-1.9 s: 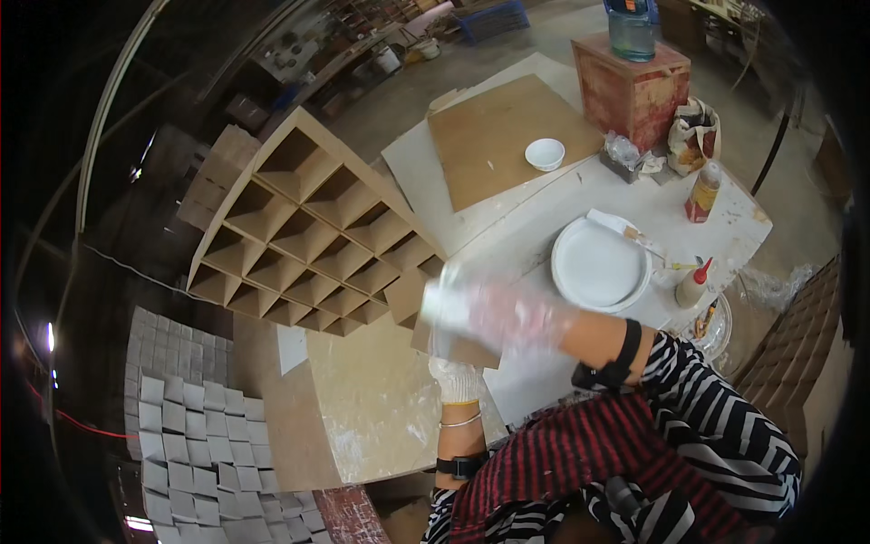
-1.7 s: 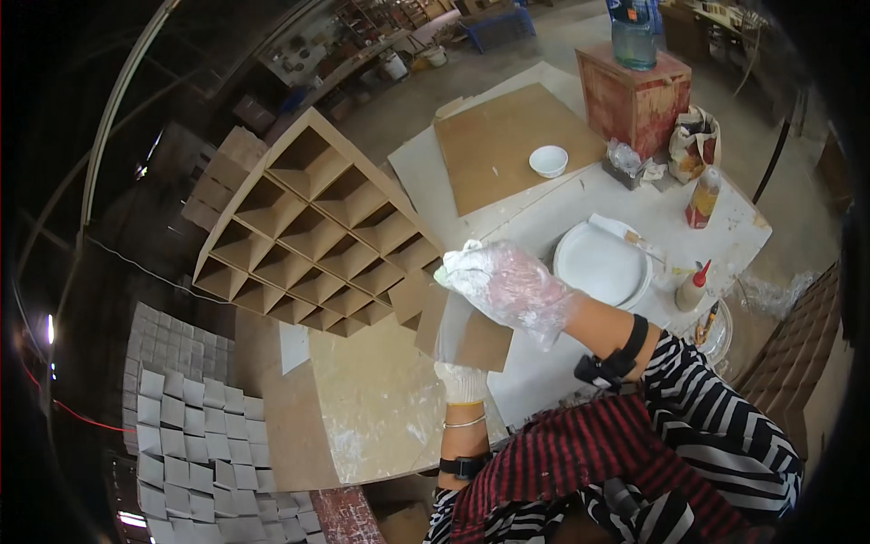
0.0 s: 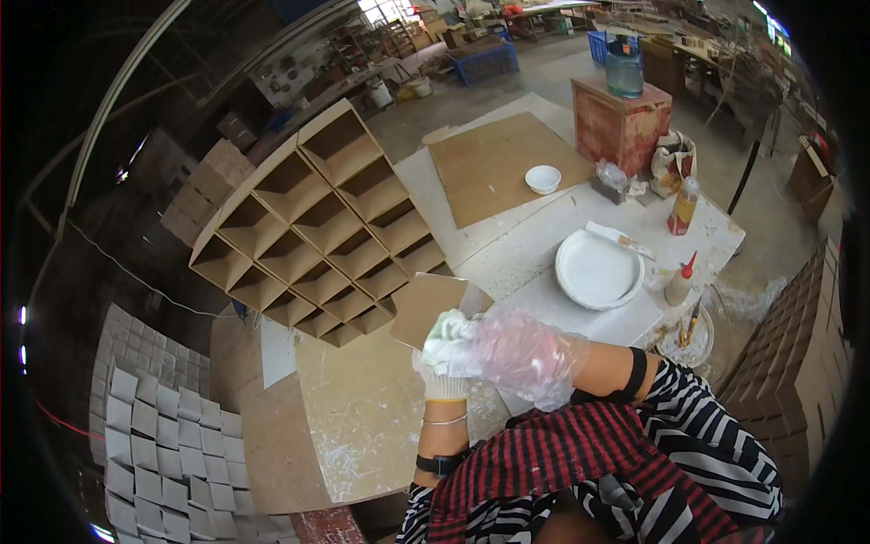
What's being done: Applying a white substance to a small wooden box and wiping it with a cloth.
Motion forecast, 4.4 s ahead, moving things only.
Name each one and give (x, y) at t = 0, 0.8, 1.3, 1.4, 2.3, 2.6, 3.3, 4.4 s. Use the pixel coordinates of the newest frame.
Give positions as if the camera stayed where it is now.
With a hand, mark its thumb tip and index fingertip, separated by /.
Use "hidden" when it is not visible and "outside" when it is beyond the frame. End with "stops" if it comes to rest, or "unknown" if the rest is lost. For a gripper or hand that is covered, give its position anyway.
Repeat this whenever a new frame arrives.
small wooden box: (438, 310) (461, 317) (476, 325) (476, 325) (471, 317) (459, 324) (443, 346) (447, 329)
pale green cloth: (444, 340) (592, 263) (602, 283) (602, 283) (613, 275) (617, 279) (615, 284) (599, 282)
left hand: (434, 323)/(447, 299) (428, 320)/(452, 301) (446, 325)/(461, 309) (444, 326)/(458, 311) (452, 317)/(465, 291) (454, 368)/(468, 330) (441, 397)/(457, 357) (402, 330)/(425, 305)
right hand: (476, 348)/(442, 340) (595, 266)/(598, 262) (603, 278)/(607, 273) (602, 276)/(605, 271) (612, 270)/(613, 264) (611, 273)/(612, 268) (624, 266)/(617, 264) (603, 277)/(599, 263)

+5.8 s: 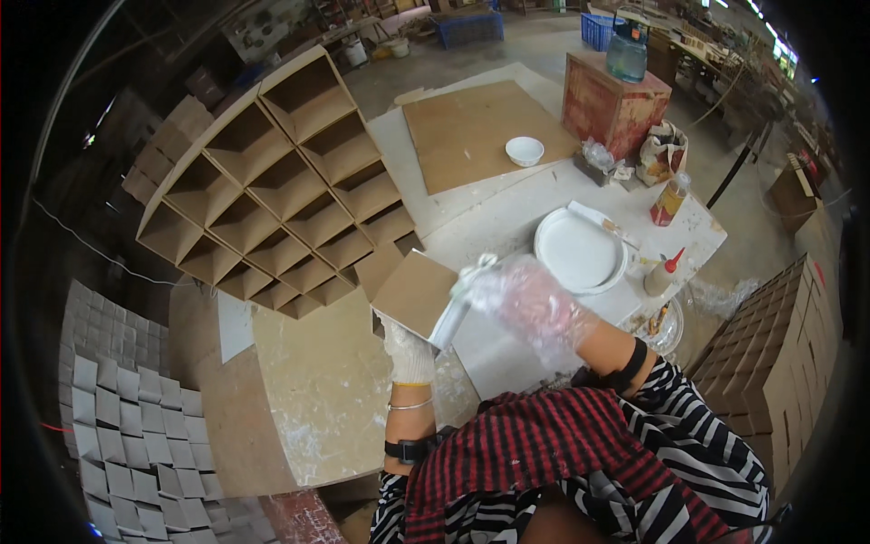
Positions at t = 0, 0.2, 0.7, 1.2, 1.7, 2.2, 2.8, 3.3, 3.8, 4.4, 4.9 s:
small wooden box: (420, 299) (425, 300) (430, 312) (457, 325) (423, 305) (418, 298) (442, 296) (440, 309) (440, 309) (469, 328) (446, 315)
pale green cloth: (472, 282) (477, 284) (453, 335) (411, 268) (431, 343) (407, 346) (493, 257) (477, 286) (437, 346) (418, 256) (443, 350)
left hand: (376, 297)/(406, 275) (376, 296)/(407, 273) (396, 299)/(429, 283) (410, 303)/(439, 292) (373, 296)/(411, 280) (388, 303)/(425, 287) (361, 313)/(411, 277) (400, 308)/(420, 291) (410, 307)/(442, 295) (427, 305)/(451, 297) (393, 302)/(427, 290)
right hand: (487, 303)/(462, 293) (494, 303)/(473, 291) (473, 340)/(449, 327) (428, 294)/(405, 282) (449, 328)/(420, 319) (435, 333)/(424, 325) (496, 257)/(485, 227) (480, 269)/(468, 249) (456, 348)/(430, 339) (438, 285)/(418, 276) (463, 350)/(437, 351)

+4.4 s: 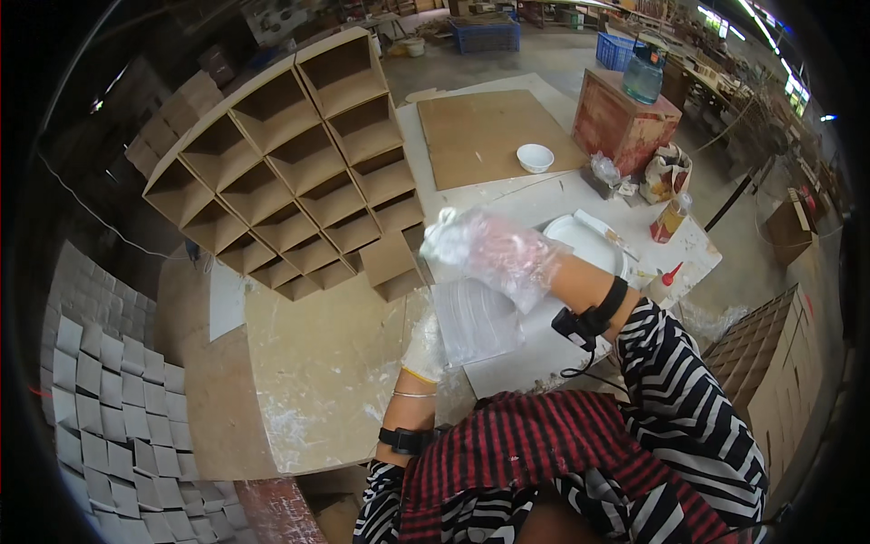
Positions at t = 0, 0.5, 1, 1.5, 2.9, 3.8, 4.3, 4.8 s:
small wooden box: (474, 320) (453, 304) (455, 319) (453, 323) (430, 296) (461, 310) (471, 312) (461, 314)
pale green cloth: (440, 238) (456, 335) (466, 272) (449, 290) (483, 276) (461, 254) (455, 246) (460, 203)
left hand: (436, 292)/(459, 287) (403, 285)/(437, 277) (403, 283)/(437, 273) (399, 283)/(432, 273) (370, 286)/(397, 265) (401, 279)/(440, 266) (411, 276)/(445, 270) (418, 288)/(445, 281)
right hand: (457, 269)/(438, 258) (475, 336)/(450, 334) (476, 301)/(456, 289) (478, 307)/(453, 297) (492, 298)/(471, 282) (480, 283)/(455, 278) (473, 288)/(446, 273) (462, 232)/(445, 219)

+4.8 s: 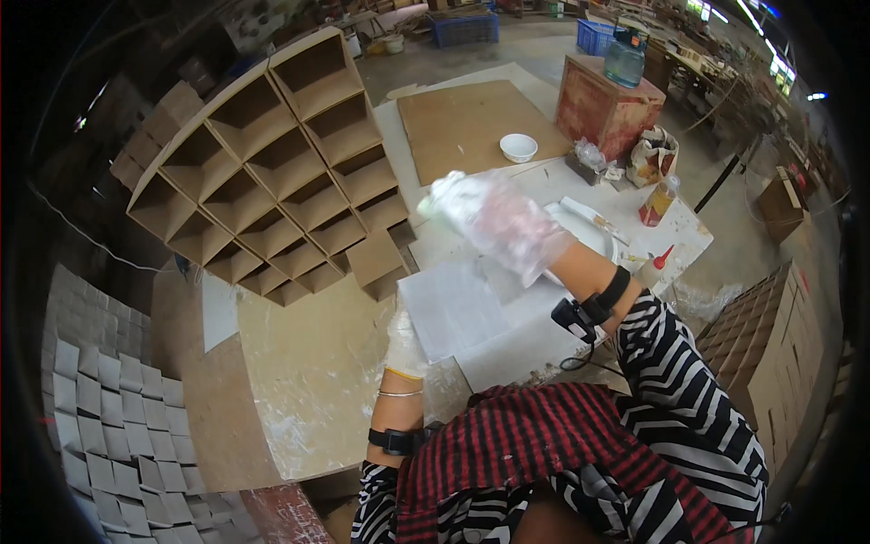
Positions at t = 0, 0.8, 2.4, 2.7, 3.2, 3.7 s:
small wooden box: (451, 310) (415, 291) (421, 298) (421, 298) (428, 303) (452, 314)
pale green cloth: (442, 199) (515, 243) (456, 308) (443, 311) (406, 344) (398, 278)
left hand: (406, 286)/(433, 278) (380, 292)/(396, 275) (391, 292)/(418, 280) (395, 290)/(422, 278) (407, 298)/(425, 288) (420, 305)/(433, 289)
right hand: (445, 228)/(428, 216) (506, 251)/(503, 215) (475, 302)/(442, 299) (464, 305)/(434, 301) (434, 325)/(411, 322) (412, 302)/(397, 292)

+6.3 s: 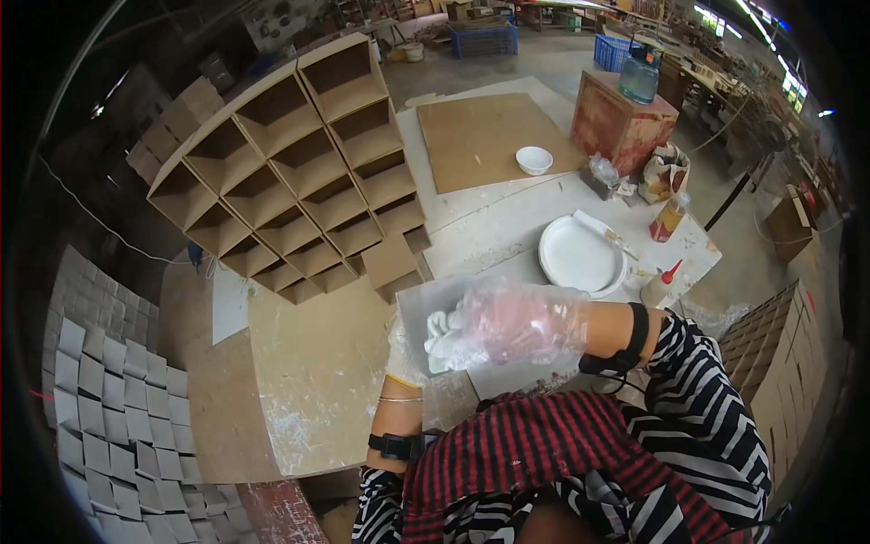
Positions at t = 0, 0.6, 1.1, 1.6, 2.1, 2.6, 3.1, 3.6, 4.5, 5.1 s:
small wooden box: (446, 320) (466, 332) (471, 307) (461, 285) (467, 292) (470, 299) (450, 307) (466, 325) (442, 320) (436, 330)
pale green cloth: (443, 341) (450, 241) (502, 260) (471, 321) (511, 266) (521, 268) (472, 316) (414, 268) (449, 266) (402, 357)
left hand: (403, 303)/(430, 293) (422, 308)/(442, 297) (426, 302)/(447, 288) (441, 297)/(456, 284) (438, 297)/(459, 281) (439, 300)/(458, 278) (446, 309)/(462, 292) (430, 307)/(452, 297) (400, 306)/(424, 294) (409, 313)/(426, 302)
right hand: (465, 336)/(432, 331) (459, 277)/(439, 268) (499, 257)/(489, 237) (493, 319)/(478, 311) (527, 287)/(503, 281) (537, 278)/(520, 270) (489, 315)/(470, 310) (444, 300)/(419, 291) (467, 291)/(448, 282) (440, 316)/(417, 309)

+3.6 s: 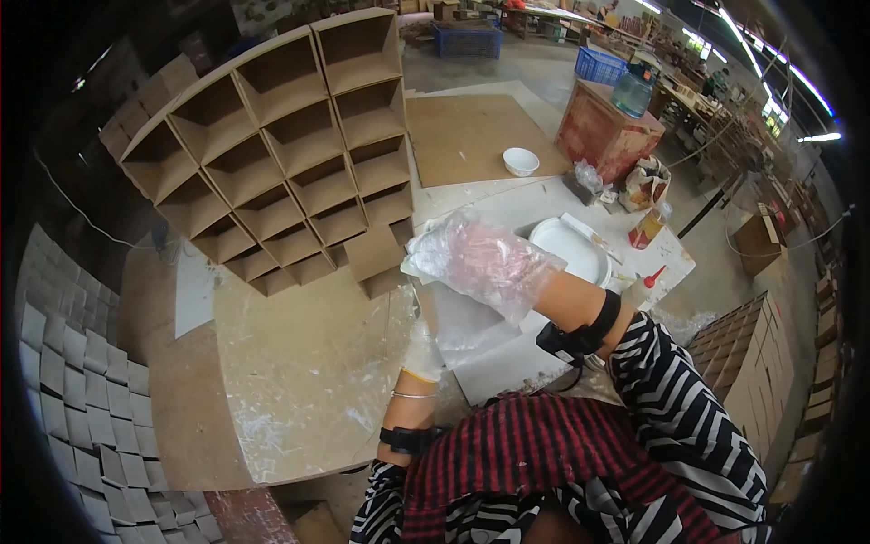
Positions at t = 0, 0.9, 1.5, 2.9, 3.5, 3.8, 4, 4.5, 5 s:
small wooden box: (465, 318) (439, 312) (427, 322) (455, 321) (439, 318) (446, 316) (462, 316) (448, 307) (423, 287)
pale green cloth: (421, 253) (455, 254) (405, 350) (439, 269) (462, 316) (473, 283) (464, 266) (484, 255) (466, 276)
left hand: (428, 297)/(450, 288) (394, 295)/(421, 283) (397, 304)/(418, 292) (398, 275)/(434, 266) (396, 288)/(432, 276) (400, 295)/(434, 280) (415, 294)/(445, 281) (407, 301)/(424, 285) (434, 285)/(434, 267)
right hand: (451, 289)/(425, 278) (474, 282)/(453, 271) (449, 307)/(425, 297) (469, 296)/(438, 283) (487, 313)/(462, 310) (490, 302)/(468, 292) (476, 284)/(463, 276) (499, 254)/(484, 236) (479, 292)/(456, 281)

